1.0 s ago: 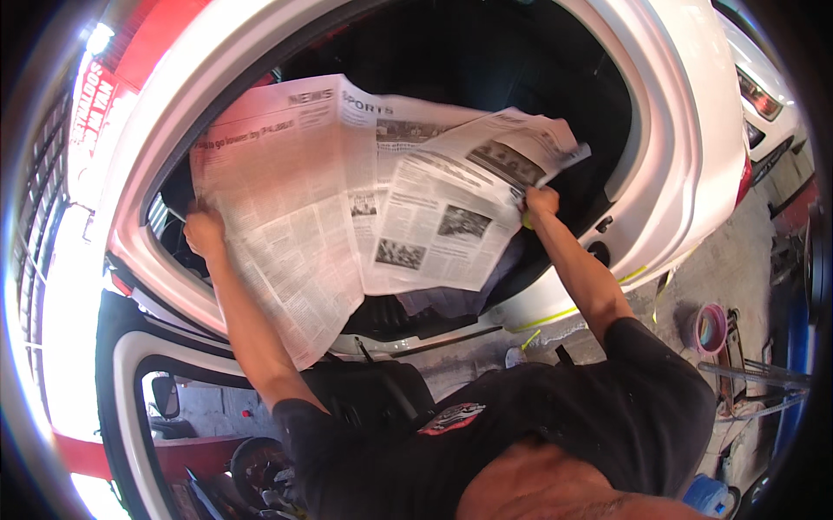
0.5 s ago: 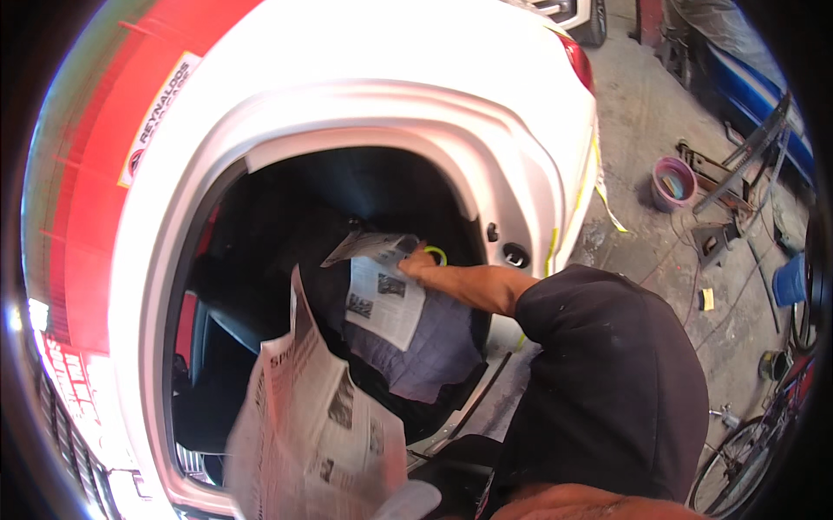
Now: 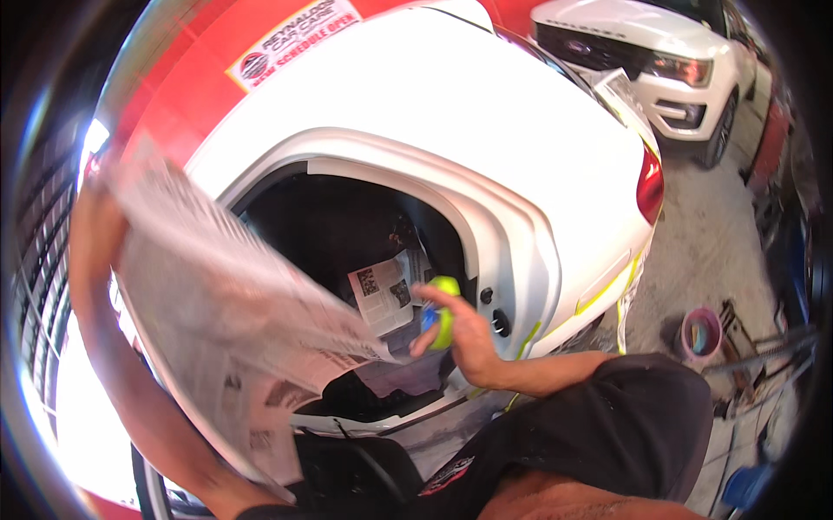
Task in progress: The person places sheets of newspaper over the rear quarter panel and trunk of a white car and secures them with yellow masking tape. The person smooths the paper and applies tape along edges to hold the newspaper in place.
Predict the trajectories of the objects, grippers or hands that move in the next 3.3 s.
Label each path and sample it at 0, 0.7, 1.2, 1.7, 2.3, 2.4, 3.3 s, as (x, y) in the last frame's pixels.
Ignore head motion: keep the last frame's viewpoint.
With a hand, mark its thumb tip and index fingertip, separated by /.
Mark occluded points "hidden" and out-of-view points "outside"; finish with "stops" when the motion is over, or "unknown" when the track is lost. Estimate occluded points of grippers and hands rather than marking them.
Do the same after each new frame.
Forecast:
large open newspaper sheet: (234, 318) (305, 274) (341, 273) (384, 269) (370, 253) (368, 249) (355, 234)
yellow masking tape roll: (440, 313) (577, 189) (469, 76) (365, 66) (271, 103) (262, 99) (261, 68)
left hand: (128, 168)/(136, 170) (147, 104)/(155, 120) (147, 209)/(144, 231) (219, 329)/(220, 334) (295, 159)/(250, 143) (286, 162)/(246, 146) (273, 103)/(254, 92)
right hand: (447, 325)/(423, 291) (469, 222)/(466, 175) (405, 116)/(388, 89) (327, 128)/(303, 110) (288, 135)/(238, 103) (284, 124)/(228, 74) (266, 107)/(240, 28)

